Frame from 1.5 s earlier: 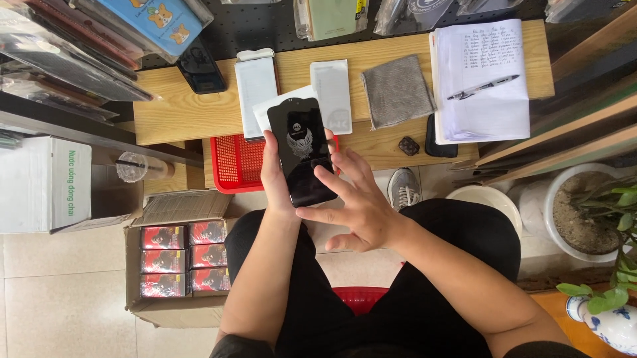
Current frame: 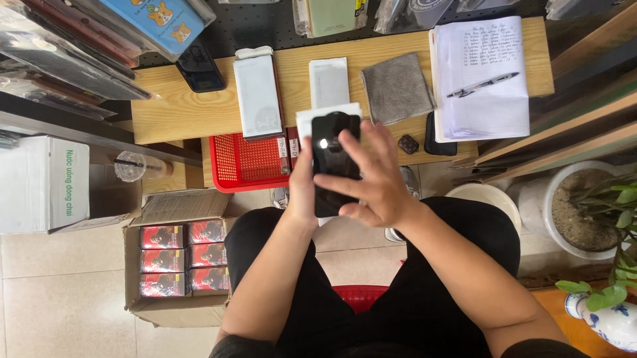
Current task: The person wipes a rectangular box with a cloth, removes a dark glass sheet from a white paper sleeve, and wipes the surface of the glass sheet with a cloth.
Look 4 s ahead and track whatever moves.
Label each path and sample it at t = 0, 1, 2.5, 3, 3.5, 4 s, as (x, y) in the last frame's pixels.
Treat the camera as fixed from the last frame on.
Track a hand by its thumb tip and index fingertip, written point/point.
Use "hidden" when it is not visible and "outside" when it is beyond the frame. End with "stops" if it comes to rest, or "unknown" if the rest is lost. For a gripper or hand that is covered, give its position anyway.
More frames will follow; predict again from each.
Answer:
dark glass screen protector: (336, 164) (315, 152) (347, 168) (309, 151) (286, 144) (303, 145)
white paper sleeve: (309, 127) (282, 118) (316, 129) (278, 120) (249, 120) (265, 118)
left hand: (303, 135)/(352, 133) (283, 126)/(334, 124) (318, 140)/(361, 144) (276, 130)/(324, 119) (249, 126)/(291, 105) (271, 127)/(308, 111)
right hand: (342, 216)/(315, 184) (326, 247)/(300, 209) (390, 157)/(366, 111) (367, 181)/(331, 149) (379, 201)/(326, 180) (346, 227)/(312, 192)

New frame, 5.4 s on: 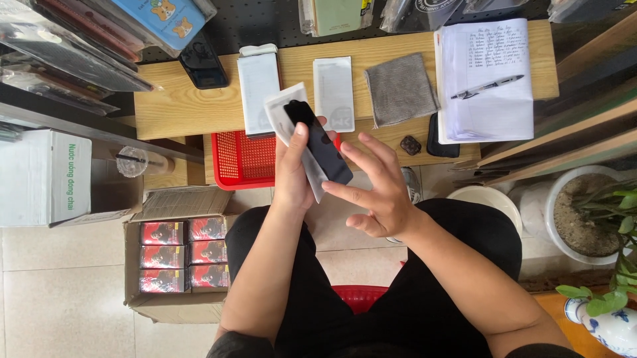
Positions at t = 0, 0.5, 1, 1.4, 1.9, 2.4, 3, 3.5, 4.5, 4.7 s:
dark glass screen protector: (320, 143) (360, 163) (361, 163) (385, 158) (392, 164) (391, 165) (388, 163) stops
white paper sleeve: (297, 144) (344, 158) (347, 150) (344, 143) (340, 137) stops
left hand: (301, 126)/(305, 114) (379, 174)/(365, 122) (386, 175)/(351, 108) (362, 154)/(342, 111) (357, 148)/(343, 111) (361, 148)/(347, 113) (357, 145)/(345, 114) (355, 143)/(344, 112) (350, 142)/(339, 112) (350, 143)/(339, 113)
right hand: (350, 227)/(322, 187) (385, 186)/(352, 150) (364, 156)/(373, 108) (417, 119)/(393, 95) (426, 130)/(388, 100) (423, 130)/(386, 102) (418, 126)/(384, 98) (415, 132)/(385, 100) (414, 137)/(385, 102) (413, 140)/(385, 103)

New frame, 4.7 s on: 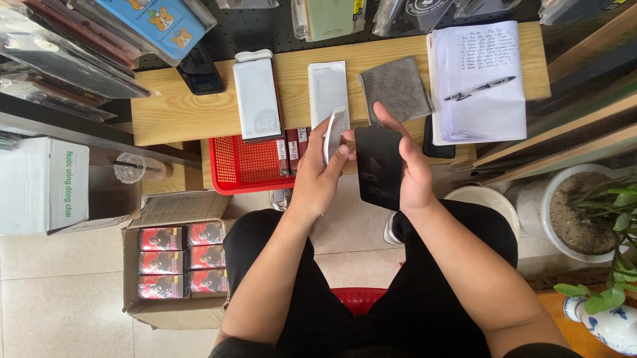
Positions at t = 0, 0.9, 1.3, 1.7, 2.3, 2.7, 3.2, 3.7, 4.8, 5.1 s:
dark glass screen protector: (379, 167) (376, 168) (375, 168) (373, 169) (368, 147) (338, 153) (334, 158) (330, 161) (325, 156) (325, 157)
white paper sleeve: (333, 139) (331, 139) (329, 139) (327, 139) (351, 145) (312, 142) (301, 142) (295, 143) (293, 138) (292, 138)
left hand: (343, 145)/(332, 116) (346, 143)/(335, 114) (346, 144)/(333, 115) (344, 144)/(332, 115) (375, 157)/(356, 112) (318, 145)/(358, 135) (297, 143)/(364, 144) (292, 146)/(362, 151) (287, 139)/(358, 143) (288, 139)/(357, 143)
right hand: (405, 141)/(377, 105) (398, 135)/(372, 104) (396, 132)/(369, 104) (395, 131)/(368, 107) (383, 138)/(388, 104) (386, 129)/(377, 139) (356, 140)/(368, 170) (354, 151)/(371, 172) (368, 164)/(388, 179) (360, 146)/(359, 156)

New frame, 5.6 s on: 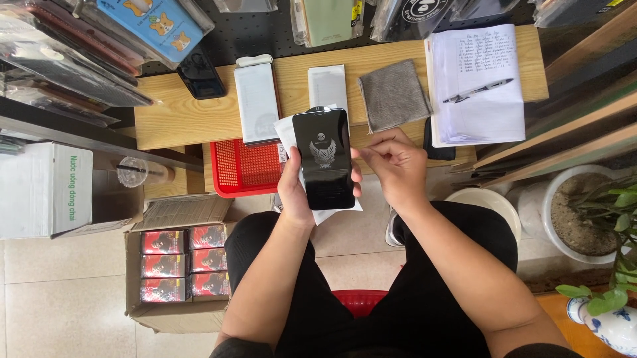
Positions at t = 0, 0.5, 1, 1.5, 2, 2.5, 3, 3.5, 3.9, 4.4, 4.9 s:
dark glass screen protector: (324, 159) (327, 163) (346, 162) (386, 153) (389, 155) (383, 159) (421, 122) (410, 125) (401, 128) (375, 140) (357, 139)
white paper sleeve: (292, 141) (292, 144) (322, 145) (353, 148) (355, 156) (353, 164) (345, 188) (346, 184) (345, 165) (346, 166) (346, 190)
left hand: (287, 141)/(355, 146) (290, 145)/(358, 148) (329, 157)/(355, 148) (346, 154)/(349, 163) (352, 161)/(352, 159) (355, 161)/(359, 151) (353, 156)/(350, 156) (352, 157)/(353, 154) (355, 157)/(359, 152) (358, 159)/(360, 154) (359, 148)/(358, 152)
right hand: (353, 153)/(355, 154) (350, 155)/(351, 156) (387, 141)/(384, 115) (400, 135)/(414, 93) (410, 142)/(417, 93) (407, 139)/(403, 98) (462, 106)/(447, 91) (441, 108)/(442, 93) (433, 109)/(439, 92) (393, 129)/(408, 94) (363, 159)/(363, 121)

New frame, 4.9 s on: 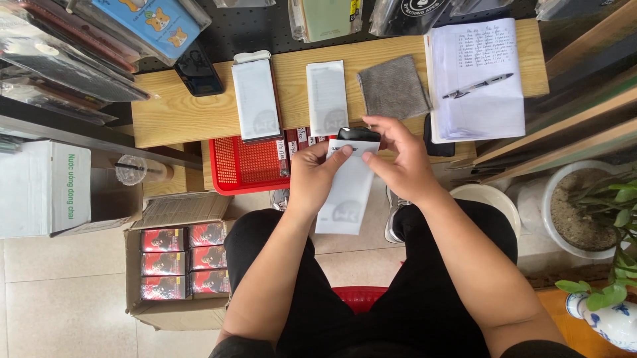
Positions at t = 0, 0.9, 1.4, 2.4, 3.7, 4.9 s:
white paper sleeve: (345, 187) (351, 177) (352, 173) (324, 173) (358, 182) (339, 181)
left hand: (358, 145)/(357, 149) (366, 158)/(359, 149) (367, 158)/(360, 151) (297, 123)/(305, 132) (360, 156)/(346, 176) (323, 135)/(331, 154)
right hand: (362, 156)/(362, 117) (365, 154)/(367, 131) (362, 148)/(362, 135) (320, 218)/(319, 217) (374, 128)/(385, 142) (369, 128)/(361, 140)

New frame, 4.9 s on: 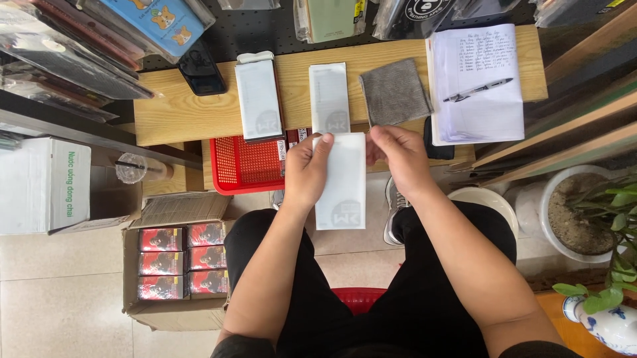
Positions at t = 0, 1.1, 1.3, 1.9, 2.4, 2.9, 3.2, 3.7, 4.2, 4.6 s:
white paper sleeve: (340, 181) (260, 101) (257, 100) (261, 98) stops
white paper sleeve: (329, 98) (329, 98) (329, 98) (329, 98) (329, 98) (332, 101) (334, 104) (344, 122) (339, 152) (343, 150)
left hand: (326, 135)/(333, 154) (249, 108)/(250, 98) (250, 112)/(245, 101) (278, 114)/(255, 99) (332, 130)/(336, 145) (330, 128)/(337, 138) (330, 131)/(336, 139) (312, 112)/(325, 106) (317, 128)/(375, 136) (330, 127)/(370, 138)
right hand: (372, 128)/(363, 141) (336, 154)/(336, 168) (334, 159)/(334, 170) (334, 161)/(334, 168) (353, 154)/(359, 161) (351, 156)/(354, 159) (352, 148)/(356, 153) (347, 154)/(343, 172) (335, 185)/(335, 193) (335, 176)/(329, 171)

